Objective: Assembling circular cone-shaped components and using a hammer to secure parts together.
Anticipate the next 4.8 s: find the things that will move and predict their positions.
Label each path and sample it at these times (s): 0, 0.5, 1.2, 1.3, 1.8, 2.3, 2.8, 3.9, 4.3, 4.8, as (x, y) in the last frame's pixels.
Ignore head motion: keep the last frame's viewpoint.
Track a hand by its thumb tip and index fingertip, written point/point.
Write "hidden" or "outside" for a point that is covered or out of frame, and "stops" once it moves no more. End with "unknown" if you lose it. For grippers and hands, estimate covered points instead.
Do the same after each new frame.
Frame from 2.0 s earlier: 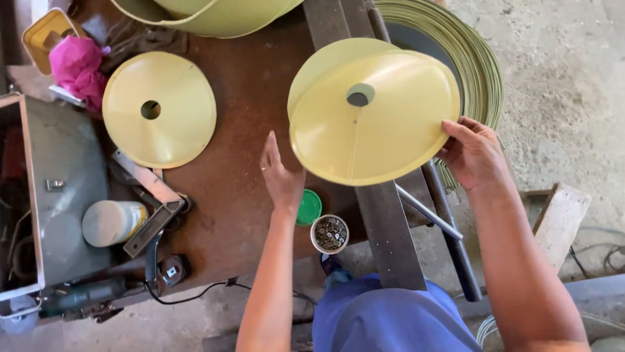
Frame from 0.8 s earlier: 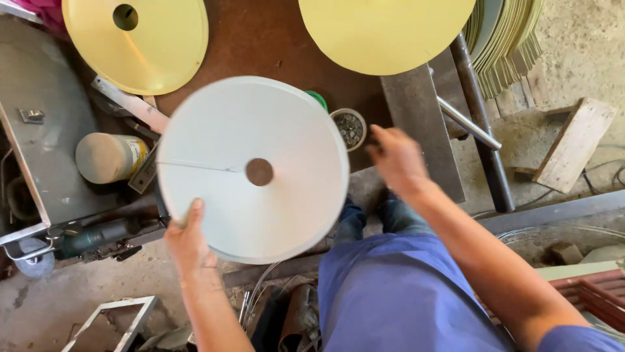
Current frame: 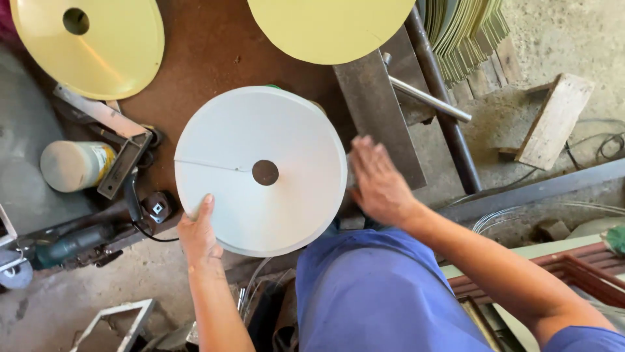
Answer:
yellow metal cone with white inside: (262, 171) (296, 179) (296, 171) (296, 172) (296, 172) (296, 172) (300, 169) (295, 178) (297, 170) (302, 166)
ball-peen hammer with steel handle: (422, 96) (423, 104) (380, 177) (367, 177) (367, 176) (363, 189) (374, 203) (402, 200) (400, 197) (383, 181)
left hand: (211, 196)/(206, 192) (240, 189)/(239, 184) (243, 184)/(243, 180) (244, 184)/(243, 179) (244, 185)/(243, 180) (247, 185)/(246, 181) (250, 183)/(250, 178) (233, 180)/(234, 175) (243, 181)/(242, 177) (252, 179)/(251, 175)
right hand: (350, 192)/(357, 150) (413, 103)/(419, 93) (384, 179)/(396, 154) (373, 177)/(382, 151) (375, 177)/(384, 153) (372, 191)/(381, 167) (381, 204)/(392, 180) (407, 185)/(401, 193) (398, 184)/(397, 192) (380, 174)/(393, 181)

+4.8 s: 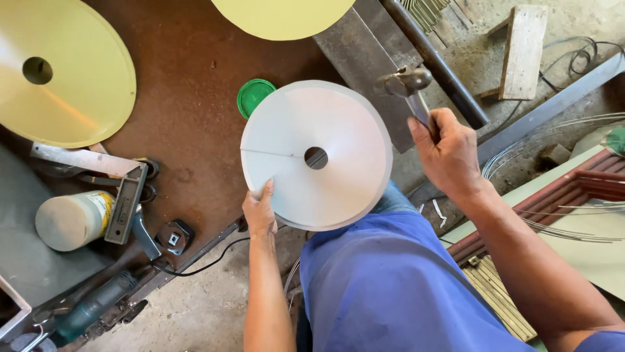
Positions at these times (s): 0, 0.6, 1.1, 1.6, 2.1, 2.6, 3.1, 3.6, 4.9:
yellow metal cone with white inside: (316, 155) (317, 156) (317, 155) (296, 154) (278, 158) (308, 129) (336, 110) (335, 76) outside
ball-peen hammer with steel handle: (425, 119) (410, 130) (402, 116) (443, 103) (435, 59) (433, 54) (437, 69) (429, 71) (406, 90)
left hand: (271, 182)/(268, 180) (270, 183)/(266, 181) (268, 182)/(265, 183) (257, 181)/(271, 176) (321, 185)/(352, 189) (324, 179)/(350, 177) (254, 162)/(271, 139) (252, 125)/(266, 106) (439, 52)/outside
right hand: (412, 122)/(425, 126) (399, 130)/(415, 135) (392, 119)/(409, 123) (433, 106)/(443, 115) (399, 82)/(408, 60) (409, 43)/(421, 52) (421, 47)/(417, 52) (416, 67)/(424, 74) outside

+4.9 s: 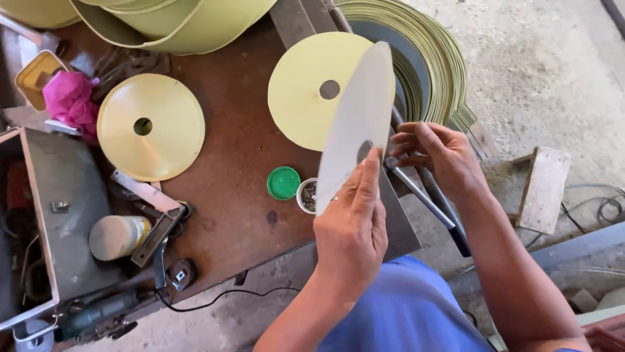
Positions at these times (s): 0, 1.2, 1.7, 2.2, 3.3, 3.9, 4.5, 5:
yellow metal cone with white inside: (355, 122) (335, 118) (329, 92) (329, 105) (335, 138) (334, 144) (336, 151) (330, 126)
left hand: (372, 191)/(371, 149) (272, 119)/(273, 116) (265, 113)/(252, 109) (269, 135)/(277, 135) (277, 171)/(284, 171) (276, 176)/(281, 175) (282, 178)/(287, 180) (327, 194)/(331, 191)
right hand: (423, 125)/(401, 129) (399, 93)/(396, 90) (395, 80)/(397, 79) (391, 95)/(388, 99) (399, 140)/(396, 141) (397, 130)/(396, 132) (399, 139)/(397, 144) (378, 183)/(374, 176)

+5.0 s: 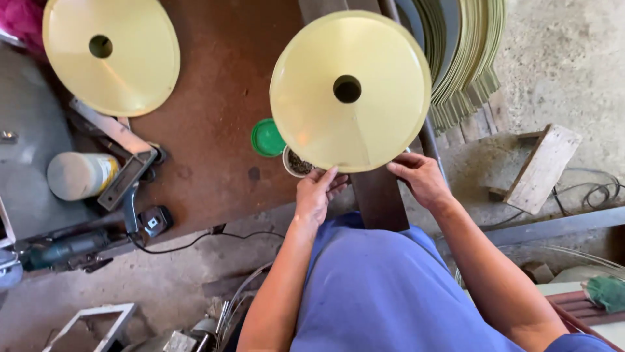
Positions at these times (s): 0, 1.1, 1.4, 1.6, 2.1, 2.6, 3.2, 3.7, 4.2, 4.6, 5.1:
yellow metal cone with white inside: (350, 92) (353, 76) (354, 77) (354, 77) (353, 82) (356, 80) (360, 83) (366, 73) (361, 75) (362, 79) (360, 85)
left hand: (332, 169)/(337, 166) (300, 160)/(294, 157) (302, 157)/(300, 152) (300, 158)/(302, 157) (306, 160)/(302, 158) (373, 178)/(370, 178) (379, 179)/(374, 176) (342, 152)/(344, 153) (346, 148)/(349, 151) (347, 151)/(351, 156) (346, 157)/(351, 161)
right hand: (391, 167)/(387, 157) (393, 136)/(398, 138) (392, 138)/(397, 140) (392, 139)/(398, 141) (391, 142)/(396, 143) (391, 141)/(397, 143) (418, 156)/(423, 152) (415, 142)/(407, 138) (408, 134)/(405, 132) (409, 137)/(409, 136) (409, 140)/(409, 140)

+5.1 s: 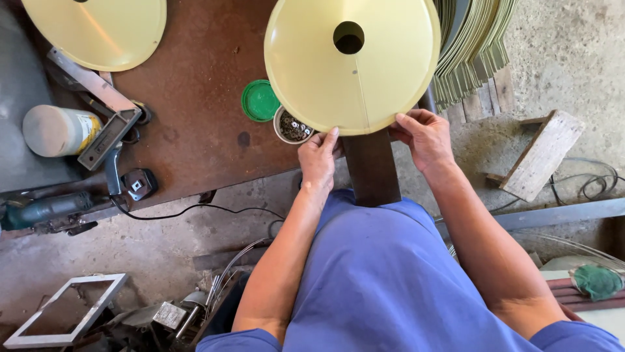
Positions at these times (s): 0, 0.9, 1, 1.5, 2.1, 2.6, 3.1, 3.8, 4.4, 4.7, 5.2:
ball-peen hammer with steel handle: hidden hidden hidden hidden (420, 146) (433, 124) (393, 158) (423, 163) (440, 138) stops
left hand: (334, 130)/(339, 134) (334, 129)/(339, 132) (335, 128)/(339, 132) (345, 128)/(342, 130) (346, 130)/(342, 134) (344, 128)/(338, 128) (347, 122)/(342, 127) (345, 126)/(340, 130) (350, 127)/(344, 132) stops
right hand: (401, 115)/(401, 115) (401, 113)/(403, 114) (401, 113)/(402, 114) (402, 115)/(403, 116) (423, 111)/(423, 110) (427, 124)/(439, 127) (391, 154)/(395, 168) (410, 157)/(415, 164) (413, 117)/(420, 104) (397, 131)/(388, 122) (397, 125)/(396, 114)

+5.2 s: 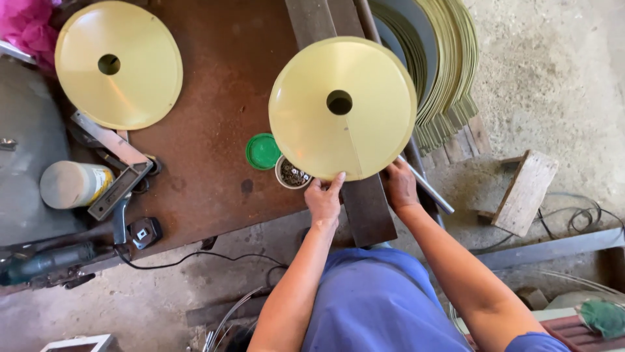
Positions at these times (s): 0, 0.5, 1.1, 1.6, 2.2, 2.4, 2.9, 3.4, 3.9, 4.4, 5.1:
ball-peen hammer with steel handle: (423, 182) (423, 182) (423, 182) (423, 182) (419, 181) (425, 182) (396, 200) (389, 191) (390, 196) (371, 172) (402, 193)
right hand: (381, 170)/(379, 160) (392, 177)/(397, 173) (361, 179)/(364, 171) (359, 178)/(362, 170) (400, 164)/(412, 156) (402, 167)/(413, 161) (393, 198)/(398, 208) (380, 189)/(392, 199) (382, 196)/(395, 203) (356, 176)/(366, 173) (399, 193)/(408, 193)

